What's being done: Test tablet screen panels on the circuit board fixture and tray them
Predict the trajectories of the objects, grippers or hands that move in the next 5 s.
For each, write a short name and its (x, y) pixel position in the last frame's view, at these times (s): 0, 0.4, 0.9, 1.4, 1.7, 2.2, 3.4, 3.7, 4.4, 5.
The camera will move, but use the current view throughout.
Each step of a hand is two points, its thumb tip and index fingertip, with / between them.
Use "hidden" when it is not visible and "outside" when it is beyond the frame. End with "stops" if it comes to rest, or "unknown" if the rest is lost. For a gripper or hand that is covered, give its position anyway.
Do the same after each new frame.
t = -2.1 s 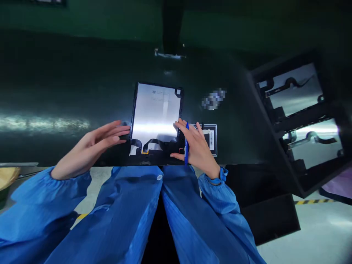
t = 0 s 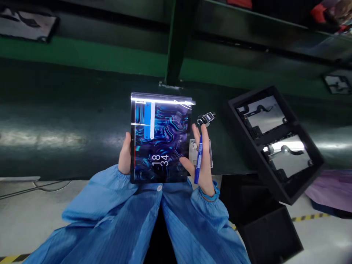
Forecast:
tablet screen panel: (161, 139) (164, 140) (165, 143) (171, 150) (169, 151) (177, 164) (183, 154) (184, 152) (171, 148) (166, 138)
blue pen: (199, 159) (190, 162) (224, 161) (239, 188) (254, 206) (254, 139) (233, 120) (230, 118) (260, 122) (176, 164)
left hand: (131, 128)/(153, 131) (133, 132)/(154, 134) (131, 135)/(156, 137) (132, 144)/(157, 150) (128, 145)/(153, 151) (166, 145)/(168, 151) (165, 129)/(179, 129) (165, 127)/(178, 127) (149, 128)/(163, 130) (142, 128)/(156, 127)
right hand: (180, 156)/(204, 126) (173, 155)/(202, 127) (207, 138)/(210, 123) (207, 165)/(207, 170) (222, 186)/(219, 188) (223, 112)/(224, 127) (235, 100)/(218, 97) (231, 100)/(213, 96) (266, 109)/(251, 86) (161, 157)/(159, 151)

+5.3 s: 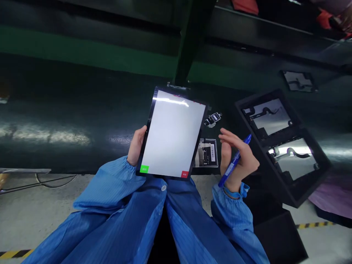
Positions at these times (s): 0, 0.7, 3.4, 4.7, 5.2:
tablet screen panel: (172, 133) (148, 132) hidden hidden hidden
blue pen: (235, 161) (212, 155) (268, 195) (261, 191) (200, 168)
left hand: (147, 126)/(161, 127) (121, 127)/(129, 128) (277, 143)/(280, 140) unknown
right hand: (221, 143)/(220, 135) (208, 144)/(204, 143) (274, 194)/(291, 196) (259, 181)/(267, 175) (193, 162)/(197, 149)

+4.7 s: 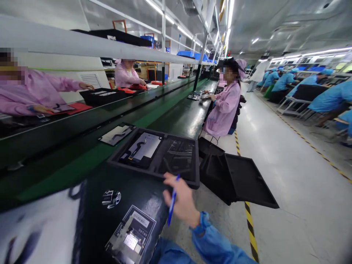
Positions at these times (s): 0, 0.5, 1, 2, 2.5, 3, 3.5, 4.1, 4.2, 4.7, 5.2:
blue pen: (173, 199) (134, 251) (140, 229) outside outside outside (86, 238) (65, 263) (103, 232) (137, 226) (137, 227)
right hand: (166, 194)/(164, 186) (120, 263)/(113, 242) (127, 234)/(119, 225) outside outside outside (50, 251)/(59, 249) outside (80, 244)/(87, 231) (127, 221)/(122, 216) (128, 221)/(123, 217)

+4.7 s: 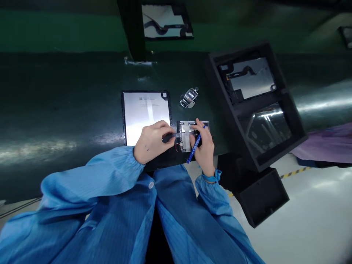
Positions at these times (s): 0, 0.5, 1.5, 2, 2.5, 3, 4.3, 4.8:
tablet screen panel: (147, 123) (147, 123) (147, 123) (147, 123) (147, 123) (149, 129) (130, 118) (131, 119)
blue pen: (195, 145) (194, 146) (194, 143) (194, 142) (190, 140) (182, 151) (211, 144) (201, 144)
left hand: (172, 135)/(174, 133) (173, 135)/(175, 134) (173, 136)/(175, 135) (173, 136)/(175, 135) (174, 136)/(176, 136) (111, 146)/(114, 130) (87, 101)/(101, 97) (91, 103)/(107, 99)

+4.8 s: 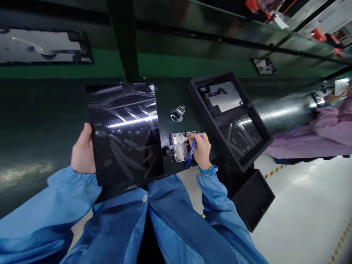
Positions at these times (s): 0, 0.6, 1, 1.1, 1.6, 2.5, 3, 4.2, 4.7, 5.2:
tablet screen panel: (125, 134) (136, 133) (137, 132) (137, 132) (143, 134) (145, 142) (146, 147) (148, 155) (148, 155) (141, 143)
blue pen: (191, 152) (191, 157) (161, 157) (163, 157) (192, 131) (201, 165) (172, 121) (182, 114) (182, 115) (185, 139)
left hand: (91, 123)/(104, 118) (100, 122)/(119, 120) (98, 124)/(123, 120) (98, 124)/(122, 120) (102, 128)/(125, 127) unknown
right hand: (192, 139)/(188, 142) (182, 140)/(187, 125) (147, 148)/(171, 118) (145, 150)/(171, 118) (177, 112)/(177, 104) (185, 146)/(183, 148) (131, 101)/(141, 114) (164, 114)/(165, 85) (172, 108)/(165, 89) (161, 133)/(162, 103)

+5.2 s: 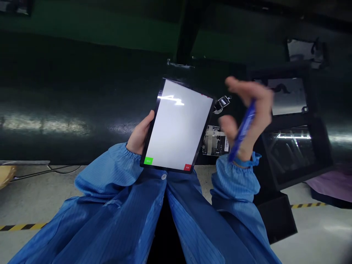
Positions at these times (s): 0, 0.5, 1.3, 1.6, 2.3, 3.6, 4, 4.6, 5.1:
tablet screen panel: (177, 126) (176, 126) (173, 131) (172, 132) (170, 132) outside stops
tablet screen panel: (290, 149) (290, 149) (290, 149) (290, 149) (290, 149) (290, 149) (290, 149) (330, 133) (174, 108)
blue pen: (242, 132) (207, 153) (226, 146) (224, 148) (215, 142) (297, 183) (292, 190) (290, 188) (302, 192)
left hand: (155, 110)/(175, 116) (153, 111)/(173, 117) (146, 117)/(162, 118) (147, 117)/(162, 118) (143, 116)/(157, 115) (181, 56)/(188, 49) (280, 177)/(296, 163) (344, 121)/outside (160, 118)/(154, 103)
right hand: (213, 119)/(225, 84) (197, 139)/(194, 133) (224, 133)/(220, 131) (218, 134)/(216, 133) (212, 131)/(215, 130) (301, 178)/(321, 182) (302, 184)/(303, 184) (296, 183)/(304, 183) (309, 184)/(331, 190)

